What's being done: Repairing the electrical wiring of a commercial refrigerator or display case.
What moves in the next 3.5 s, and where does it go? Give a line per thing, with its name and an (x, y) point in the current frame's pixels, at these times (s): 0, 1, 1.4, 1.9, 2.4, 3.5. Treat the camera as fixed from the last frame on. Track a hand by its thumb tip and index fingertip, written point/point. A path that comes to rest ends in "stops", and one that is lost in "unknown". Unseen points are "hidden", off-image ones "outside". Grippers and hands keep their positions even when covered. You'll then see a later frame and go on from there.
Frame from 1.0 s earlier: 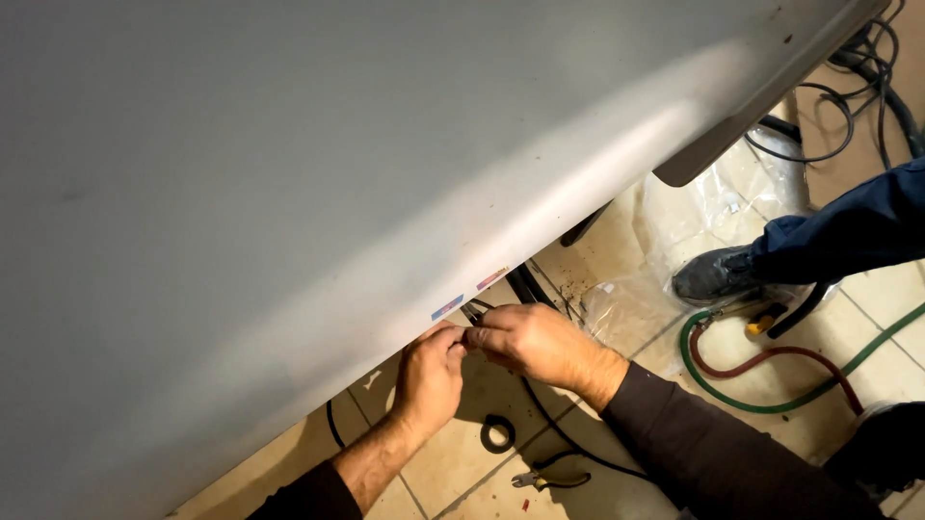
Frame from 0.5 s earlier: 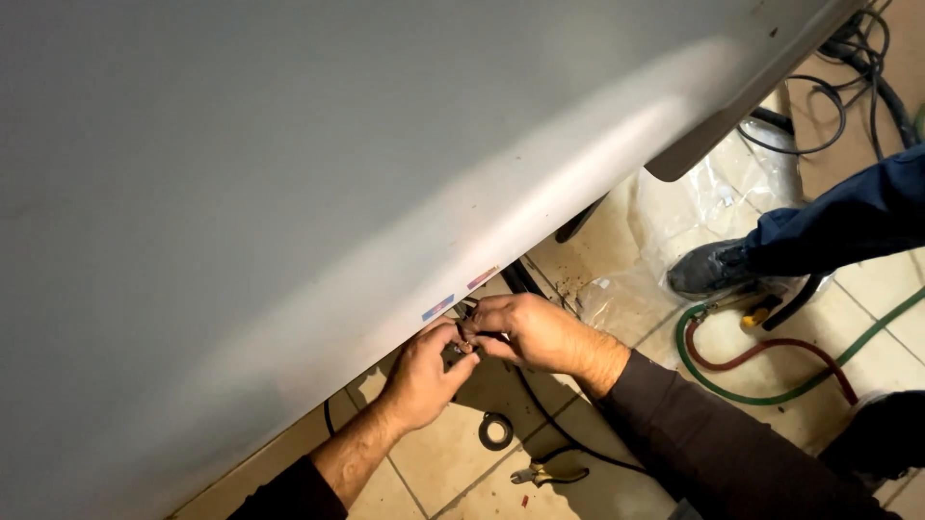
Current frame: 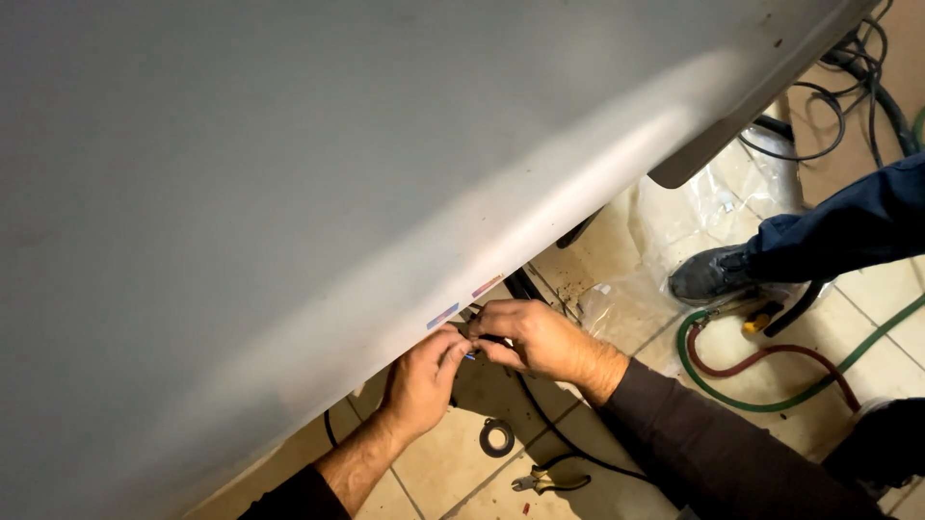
bundle of electrical wires with blue ends: (470, 344) (460, 340) (470, 338) (469, 344) (469, 343) (459, 325)
left hand: (464, 346)/(467, 348) (457, 349)/(455, 346) (469, 358)/(466, 349) (467, 344)/(467, 345) (461, 358)/(453, 344) (442, 332)/(458, 346)
right hand: (482, 353)/(475, 339) (480, 342)/(473, 326) (482, 350)/(483, 343) (482, 334)/(485, 335) (481, 344)/(471, 336) (474, 409)/(502, 377)

